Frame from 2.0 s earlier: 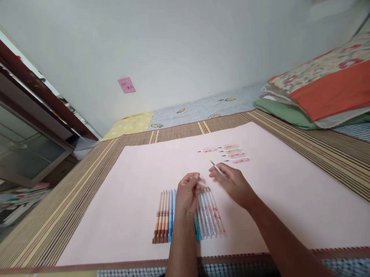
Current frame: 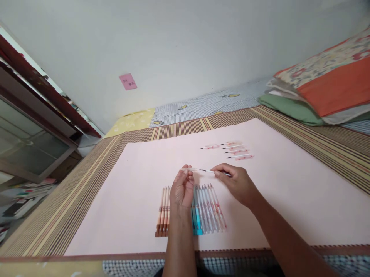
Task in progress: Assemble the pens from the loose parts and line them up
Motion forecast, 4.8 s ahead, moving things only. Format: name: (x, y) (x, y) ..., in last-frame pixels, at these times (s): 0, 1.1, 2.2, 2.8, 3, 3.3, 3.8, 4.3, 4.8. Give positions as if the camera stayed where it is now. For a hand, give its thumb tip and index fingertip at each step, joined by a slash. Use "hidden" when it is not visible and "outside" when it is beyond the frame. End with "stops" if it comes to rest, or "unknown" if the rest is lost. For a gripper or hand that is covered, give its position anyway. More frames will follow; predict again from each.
white patterned pen barrel: (206, 175) (218, 176) (233, 160) (233, 160) (234, 160) (233, 160) (226, 165) (223, 167) (222, 167)
white pen tip section: (190, 170) (198, 174) (193, 171) (194, 171) (194, 170) (194, 170) (194, 171) stops
thin pen refill: (213, 172) (210, 171) (205, 165) (207, 165) (207, 166) (207, 166) (206, 169) hidden hidden
left hand: (189, 170)/(185, 167) (206, 173)/(203, 169) (196, 172)/(193, 167) (196, 171)/(194, 167) (196, 171)/(194, 168) (196, 170)/(193, 168) (197, 169)/(196, 168) (199, 170)/(197, 169) (195, 168)/(197, 169)
right hand: (216, 172)/(212, 173) (222, 167)/(214, 159) (230, 161)/(232, 159) (234, 160)/(232, 157) (234, 160)/(232, 157) (234, 160)/(231, 158) (226, 166)/(222, 163) (221, 170)/(219, 166) (219, 169)/(217, 167)

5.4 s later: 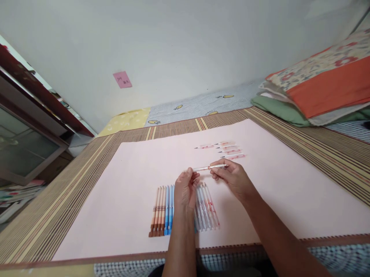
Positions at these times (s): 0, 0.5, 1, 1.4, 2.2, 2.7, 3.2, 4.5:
white patterned pen barrel: (216, 166) (216, 166) (215, 167) (214, 167) (212, 171) (204, 169) (208, 177) (223, 209)
white pen tip section: (193, 170) (193, 170) (193, 170) (191, 167) (188, 167) (184, 168) (185, 169) (213, 189)
left hand: (191, 168)/(192, 170) (192, 168)/(192, 170) (192, 169)/(191, 169) (193, 169)/(191, 167) (191, 168)/(190, 167) (184, 167)/(184, 167) (189, 168)/(187, 172) (175, 170)/(177, 168)
right hand: (212, 168)/(212, 166) (212, 168)/(212, 166) (211, 168)/(211, 167) (212, 169)/(212, 167) (207, 170)/(208, 171) (213, 168)/(203, 168) (213, 171)/(206, 173) (219, 201)/(222, 202)

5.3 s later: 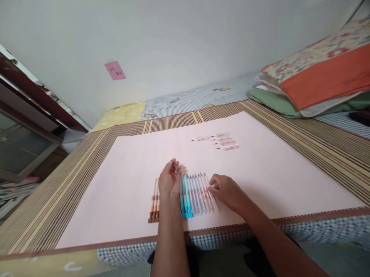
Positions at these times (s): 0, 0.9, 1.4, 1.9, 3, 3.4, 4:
right hand: (211, 188)/(212, 188) (212, 186)/(210, 183) (213, 186)/(210, 183) (224, 211)/(219, 201) (222, 200)/(221, 195) (208, 141)/(205, 139) (201, 145)/(202, 144)

